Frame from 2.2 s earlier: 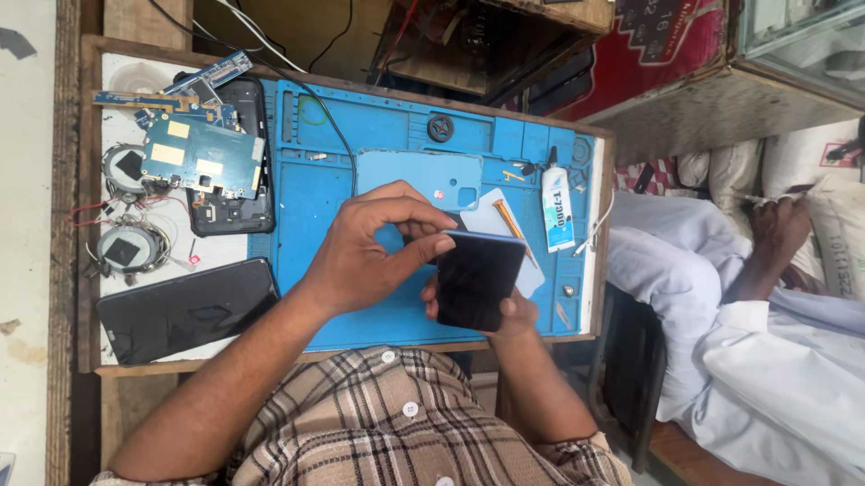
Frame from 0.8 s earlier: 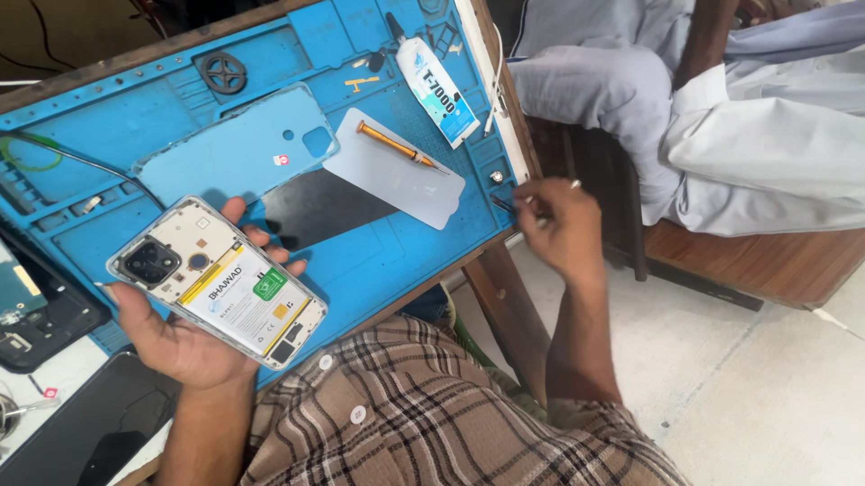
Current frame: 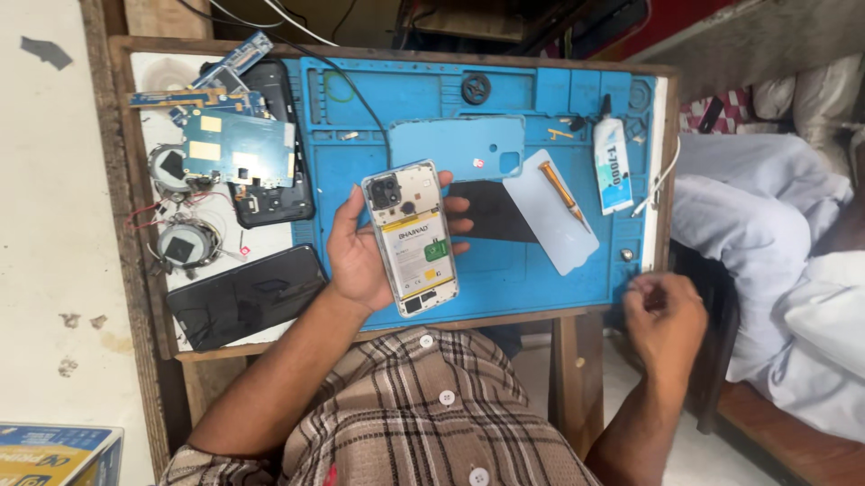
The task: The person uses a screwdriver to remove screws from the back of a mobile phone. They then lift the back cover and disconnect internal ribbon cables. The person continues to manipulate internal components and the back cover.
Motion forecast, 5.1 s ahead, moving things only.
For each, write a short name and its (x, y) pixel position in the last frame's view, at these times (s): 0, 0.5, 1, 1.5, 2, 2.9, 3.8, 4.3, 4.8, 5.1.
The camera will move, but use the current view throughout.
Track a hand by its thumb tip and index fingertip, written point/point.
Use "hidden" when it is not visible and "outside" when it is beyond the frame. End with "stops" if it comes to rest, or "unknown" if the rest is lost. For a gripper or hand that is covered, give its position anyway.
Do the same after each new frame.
smartphone with back cover removed: (411, 239) (420, 246) (417, 244) (416, 243) (418, 245) (421, 248) (403, 273) (400, 268) (394, 244) (390, 242)
small metal scalpel blade: (561, 243) (472, 204) hidden hidden hidden hidden (425, 221) hidden hidden hidden
left hand: (352, 186)/(446, 176) (347, 191)/(443, 170) (350, 192)/(441, 170) (357, 192)/(444, 178) (366, 194)/(446, 182) (362, 191)/(459, 187) (396, 201)/(450, 214) (393, 200)/(441, 212) (378, 176)/(445, 165) (377, 169)/(441, 158)
right hand: (639, 290)/(644, 282) (485, 219)/(496, 212) (408, 214)/(417, 208) (406, 215)/(418, 217) (420, 211)/(432, 210) (393, 227)/(401, 228) (435, 224)/(442, 204) (427, 202)/(431, 195) (385, 242)/(393, 241) (365, 288)/(372, 281)

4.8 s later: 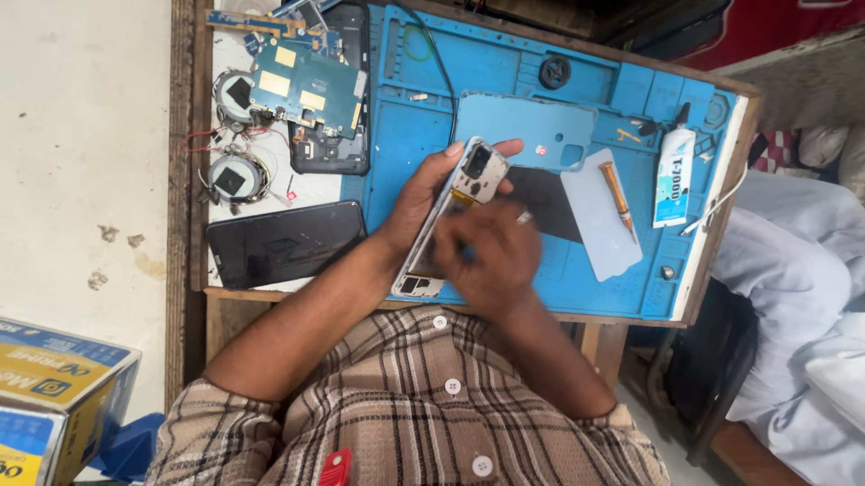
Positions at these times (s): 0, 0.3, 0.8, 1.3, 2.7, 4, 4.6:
smartphone with back cover removed: (449, 219) (445, 217) (445, 217) (443, 219) (424, 189) (503, 232) (501, 231)
left hand: (450, 146)/(515, 148) (451, 138)/(514, 140) (449, 145)/(508, 146) (447, 150)/(505, 153) (408, 191)/(387, 94) (455, 182)/(529, 182) (459, 182)/(536, 173)
right hand: (442, 216)/(452, 216) (413, 257)/(424, 252) (418, 250)/(424, 244) (426, 239)/(434, 238) (507, 225)/(501, 218) (555, 182)/(566, 169) (550, 182)/(561, 175)

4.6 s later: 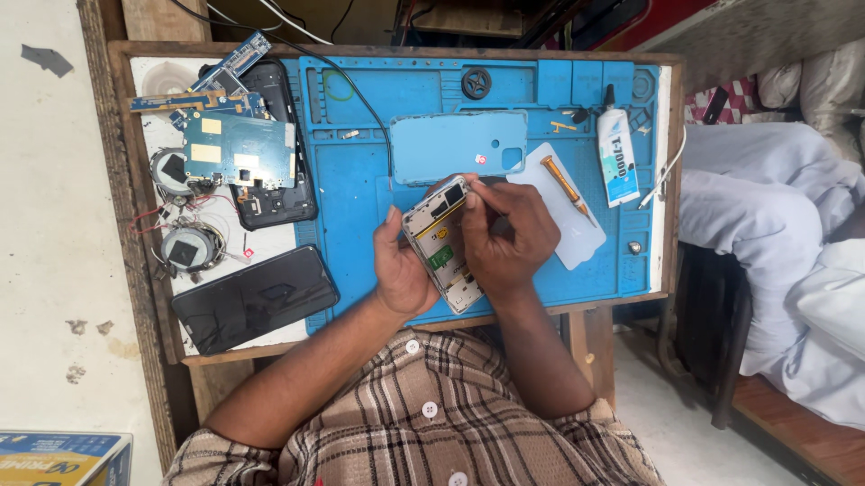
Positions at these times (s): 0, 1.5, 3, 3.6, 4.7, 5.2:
smartphone with back cover removed: (443, 246) (438, 249) (421, 256) (417, 258) (420, 261) (441, 248)
small metal scalpel blade: (469, 186) hidden hidden hidden (505, 211) (505, 211)
left hand: (389, 208)/(464, 183) (380, 201)/(465, 186) (399, 179)/(467, 183) (407, 188)/(453, 178) (372, 229)/(384, 205) (373, 256)/(377, 235)
right hand: (471, 191)/(478, 182) (414, 221)/(424, 215) (424, 247)/(427, 243) (466, 254)/(468, 255) (431, 313)/(453, 220) (494, 257)/(500, 238)

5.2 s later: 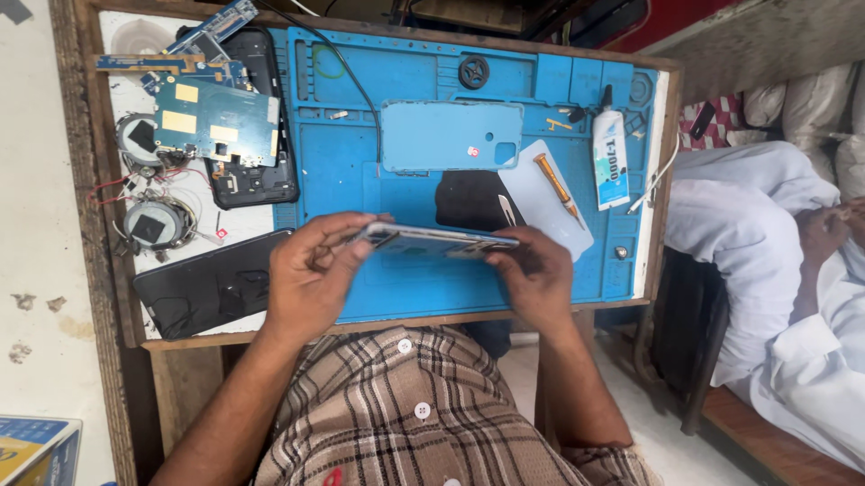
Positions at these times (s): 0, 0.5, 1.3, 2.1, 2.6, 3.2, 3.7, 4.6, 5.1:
smartphone with back cover removed: (435, 240) (443, 242) (452, 240) (444, 252) (438, 250) (425, 264) (416, 261) stops
orange precision screwdriver: (558, 188) (558, 188) (558, 188) (558, 188) (558, 188) (558, 188) (558, 188) (544, 172) (553, 159)
green circuit board with gold pads: (216, 123) (216, 123) (216, 123) (216, 123) (216, 123) (200, 110) (189, 117) (199, 135) (199, 135)
left hand: (366, 244)/(371, 223) (368, 252)/(369, 222) (416, 269)/(412, 240) (389, 244)/(393, 243) (386, 246)/(374, 247) (312, 181)/(267, 114) (184, 151)/(152, 99) (174, 214)/(133, 188) (169, 294)/(72, 259)
right hand: (487, 253)/(494, 234) (512, 235)/(515, 213) (509, 203)/(498, 175) (499, 222)/(486, 190) (460, 279)/(473, 194) (465, 292)/(477, 212) (479, 249)/(490, 200) (544, 214)/(551, 196) (551, 179)/(562, 173)

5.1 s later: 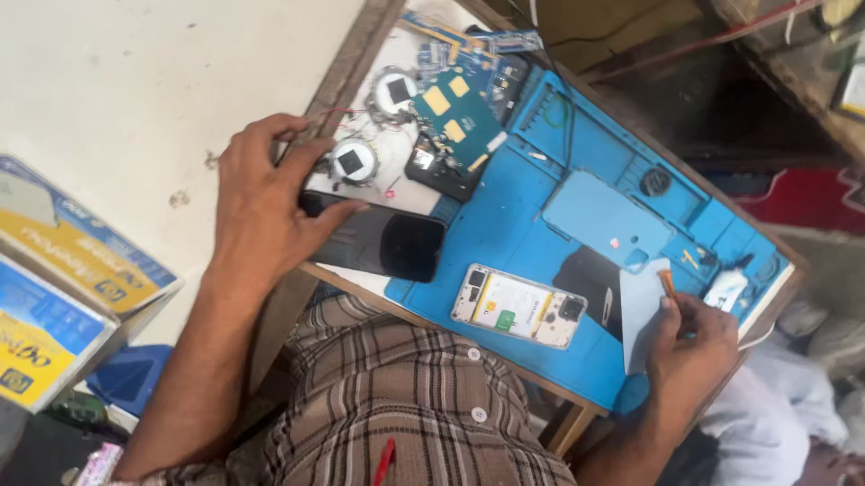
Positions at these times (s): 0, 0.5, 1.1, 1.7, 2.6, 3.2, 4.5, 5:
orange precision screwdriver: (669, 289) (558, 206) (432, 144) (438, 148) (394, 214) (420, 79) (471, 111) (432, 79)
green circuit board with gold pads: (457, 119) (457, 119) (457, 119) (457, 119) (457, 119) (436, 96) (455, 114) (440, 102)
round metal speaker with wires: (354, 161) (356, 171) (361, 169) (359, 163) (359, 154) (369, 141) stops
round metal speaker with wires: (396, 92) (396, 92) (396, 92) (396, 92) (396, 92) (396, 92) (379, 84) (385, 83)
left hand: (360, 211)/(326, 143) (348, 204)/(334, 151) (344, 195)/(341, 147) (349, 188)/(339, 136) (363, 189)/(328, 126) (363, 186)/(300, 105) (378, 118)/(349, 31) (368, 99)/(365, 35)
right hand: (667, 304)/(677, 305) (545, 215)/(559, 207) (440, 141)/(449, 127) (431, 156)/(452, 132) (386, 200)/(406, 206) (394, 121)/(415, 97) (425, 151)/(463, 125) (407, 108)/(410, 78)

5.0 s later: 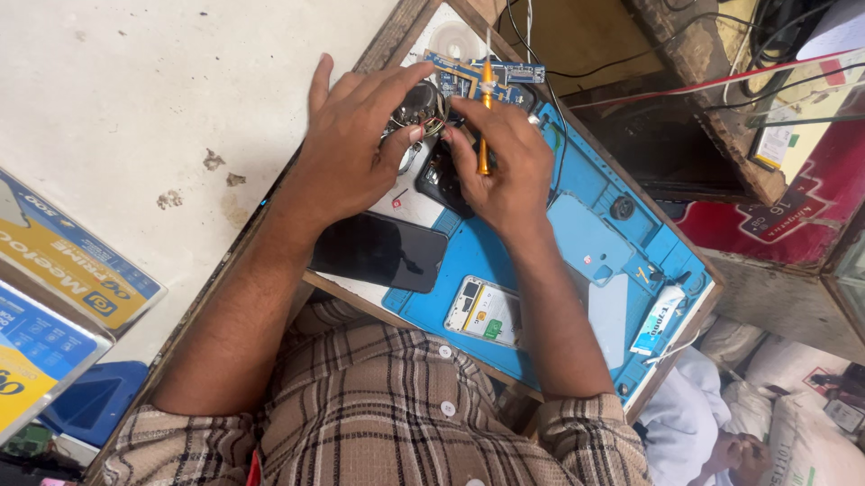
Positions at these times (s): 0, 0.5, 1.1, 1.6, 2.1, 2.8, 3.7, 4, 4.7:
orange precision screwdriver: (485, 112) (478, 86) (481, 98) (481, 96) (508, 106) (573, 217) (585, 288) (591, 296) (597, 331)
green circuit board with gold pads: (468, 127) hidden hidden hidden (465, 135) (485, 155) stops
left hand: (423, 125)/(424, 63) (419, 121)/(423, 65) (424, 128)/(426, 73) (435, 140)/(428, 84) (435, 143)/(430, 85) (432, 159)/(436, 79) (547, 292)/(545, 291) (552, 299)/(549, 300) (536, 260)/(539, 269)
right hand: (450, 134)/(459, 108) (448, 104)/(449, 91) (448, 115)/(453, 104) (445, 122)/(452, 115) (480, 138)/(487, 135) (561, 258)/(560, 255) (549, 293)/(560, 286) (557, 301)/(566, 297) (585, 329)/(584, 310)

